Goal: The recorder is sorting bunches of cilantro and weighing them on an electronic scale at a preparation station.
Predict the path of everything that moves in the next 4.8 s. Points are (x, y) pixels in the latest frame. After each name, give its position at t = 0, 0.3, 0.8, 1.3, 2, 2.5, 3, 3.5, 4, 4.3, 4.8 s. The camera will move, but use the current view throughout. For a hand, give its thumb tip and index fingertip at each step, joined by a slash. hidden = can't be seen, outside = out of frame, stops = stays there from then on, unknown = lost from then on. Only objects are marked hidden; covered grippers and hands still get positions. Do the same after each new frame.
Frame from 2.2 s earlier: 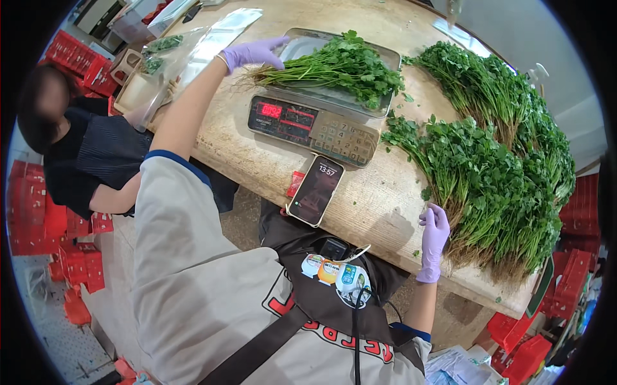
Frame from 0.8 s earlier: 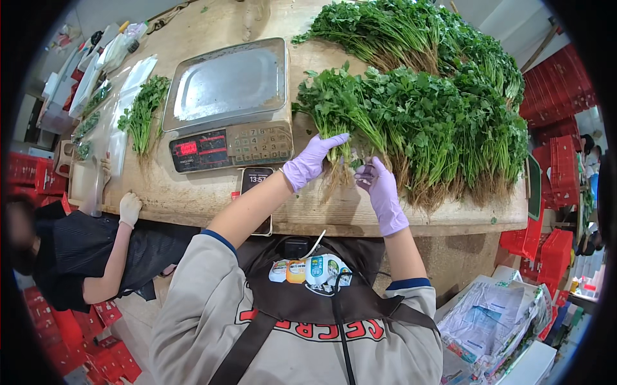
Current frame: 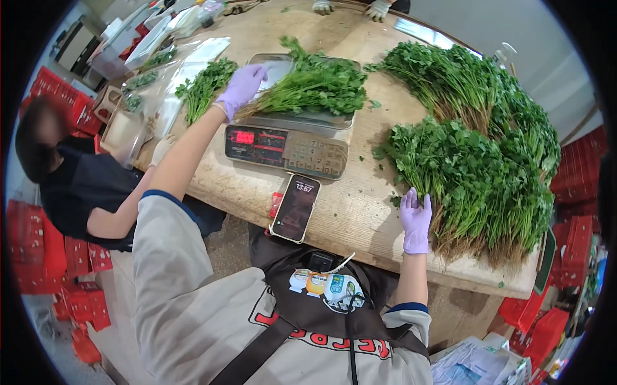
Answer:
cilantro bunch: (313, 90) (313, 90) (333, 82) (276, 36) stops
cilantro bunch: hidden hidden hidden hidden (402, 154) (390, 147) (395, 147) (317, 61) (295, 89) stops
small cilantro bunch: hidden hidden hidden hidden hidden hidden hidden (420, 156) (386, 154) (392, 153) (320, 81)
left hand: (268, 71)/(265, 78) (259, 45)/(257, 43) (307, 92)/(305, 72) (367, 78)/(368, 73) (410, 173)/(412, 172) (407, 176)/(408, 177) (405, 178)/(407, 170) (285, 93)/(282, 66) (381, 179)/(376, 184) (390, 183)/(383, 173) (289, 93)/(288, 89)
right hand: (427, 194)/(415, 190) (400, 199)/(388, 197) (402, 203)/(395, 200) (413, 201)/(427, 199) (423, 196)/(438, 191) (412, 191)/(417, 191) (398, 190)/(394, 192) (428, 185)/(421, 189) (380, 192)/(371, 193) (395, 190)/(383, 191) (449, 191)/(442, 189)

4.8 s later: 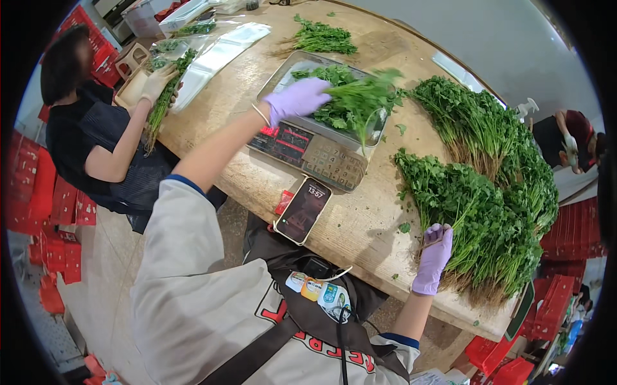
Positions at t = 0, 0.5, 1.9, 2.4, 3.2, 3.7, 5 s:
cilantro bunch: (339, 101) (352, 103) (260, 102) stops
cilantro bunch: hidden hidden (425, 189) (427, 199) (434, 182) (346, 95) (404, 69)
left hand: (330, 99)/(328, 95) (350, 91)/(327, 68) (431, 220)/(436, 220) (432, 225)/(431, 230) (424, 213)/(421, 209) (312, 114)/(318, 86) (241, 47)/(258, 53)
right hand: (451, 229)/(445, 226) (437, 222)/(431, 219) (446, 255)/(459, 266) (423, 235)/(431, 233) (419, 227)/(432, 217) (431, 226)/(443, 211) (380, 203)/(379, 190)

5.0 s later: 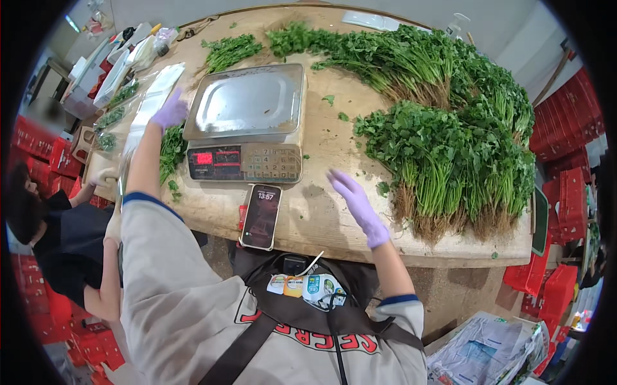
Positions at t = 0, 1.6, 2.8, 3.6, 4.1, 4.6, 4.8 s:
cilantro bunch: hidden (388, 155) (284, 41) (288, 80) (315, 100) (322, 103) (323, 105)
left hand: (156, 97)/(172, 94) (372, 175)/(375, 167) (269, 73)/(258, 59) (271, 97)/(262, 73) (324, 106)/(326, 115) (332, 127)/(334, 116) (335, 131)/(335, 115)
right hand: (328, 180)/(325, 167) (372, 185)/(364, 193) (443, 188)/(432, 188) (427, 185)/(415, 185) (327, 138)/(328, 145) (337, 138)/(336, 138) (335, 136)/(332, 134)

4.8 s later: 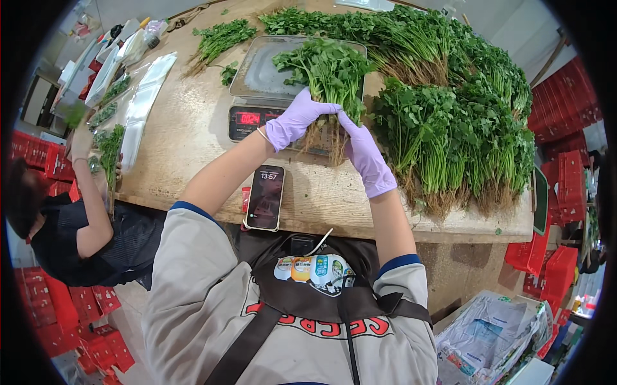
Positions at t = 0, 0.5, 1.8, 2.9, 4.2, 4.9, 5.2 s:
cilantro bunch: (328, 79) (327, 79) (231, 66) (126, 149) stops
small cilantro bunch: hidden (352, 94) (452, 107) hidden hidden hidden hidden
cilantro bunch: hidden hidden hidden (386, 122) (288, 66) stops
small cilantro bunch: hidden hidden hidden hidden (410, 123) (394, 135) (392, 137)
left hand: (339, 107)/(338, 93) (338, 109)/(330, 91) (208, 97)/(199, 81) (393, 151)/(392, 150) (318, 96)/(307, 81) (363, 172)/(359, 166) (368, 171)/(364, 162)
right hand: (339, 112)/(335, 111) (346, 114)/(341, 116) (439, 141)/(438, 138) (400, 160)/(409, 163) (398, 151)/(394, 146) (366, 169)/(364, 157) (370, 169)/(367, 156)

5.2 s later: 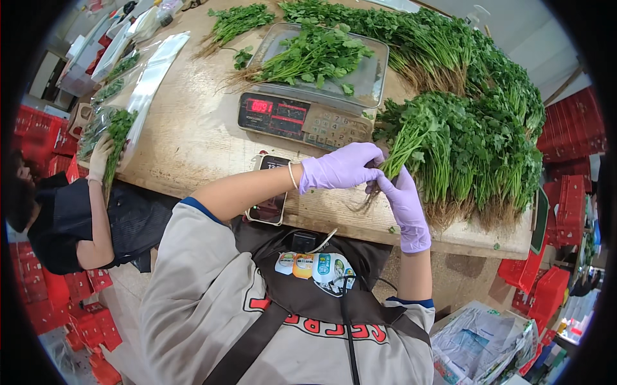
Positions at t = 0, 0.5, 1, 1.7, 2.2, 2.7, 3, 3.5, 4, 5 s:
cilantro bunch: (307, 58) (307, 58) (307, 58) (318, 60) (192, 116) (200, 118) stops
small cilantro bunch: (407, 142) (400, 137) (397, 138) (487, 139) hidden hidden hidden hidden hidden hidden
cilantro bunch: hidden hidden hidden hidden (440, 159) (433, 158) (434, 151) (434, 154) (443, 135) (312, 51)
left hand: (379, 174)/(375, 164) (377, 165)/(373, 165) (379, 171)/(379, 165) (280, 69)/(284, 42) (186, 137)/(179, 122) (399, 190)/(403, 189) (412, 173)/(417, 174) (418, 180)/(422, 175) (398, 146)/(403, 126) (280, 70)/(278, 39)
right hand: (381, 172)/(379, 158) (383, 177)/(384, 156) (380, 180)/(381, 170) (473, 173)/(471, 169) (429, 190)/(447, 190) (428, 193)/(435, 195) (427, 191)/(428, 187) (426, 183)/(421, 179) (474, 188)/(465, 187) (409, 126)/(412, 137)

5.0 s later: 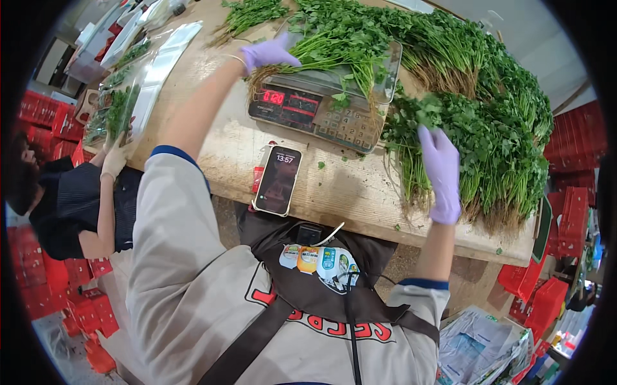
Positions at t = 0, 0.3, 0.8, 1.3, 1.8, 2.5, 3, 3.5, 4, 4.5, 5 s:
cilantro bunch: (333, 46) (349, 46) (236, 33) (193, 95) stops
cilantro bunch: hidden hidden (424, 122) (427, 141) (409, 149) (345, 59) (352, 57) (239, 56) (232, 67) stops
cilantro bunch: hidden hidden hidden hidden hidden hidden hidden (453, 152) (433, 144) (413, 145) (420, 138)
left hand: (298, 63)/(298, 33) (345, 73)/(340, 73) (208, 82)/(199, 69) (374, 166)/(377, 151) (411, 174)/(415, 172) (302, 65)/(303, 51) (318, 73)/(318, 44) (254, 51)/(236, 32) (418, 175)/(422, 181) (413, 172)/(415, 171) (424, 165)/(418, 170)
right hand: (423, 128)/(425, 139) (365, 82)/(379, 87) (444, 158)/(439, 162) (418, 176)/(424, 173) (410, 188)/(403, 201) (412, 185)/(419, 175) (420, 191)/(427, 182) (438, 180)/(447, 185) (415, 185)/(420, 189) (431, 184)/(446, 190) (425, 163)/(407, 172)

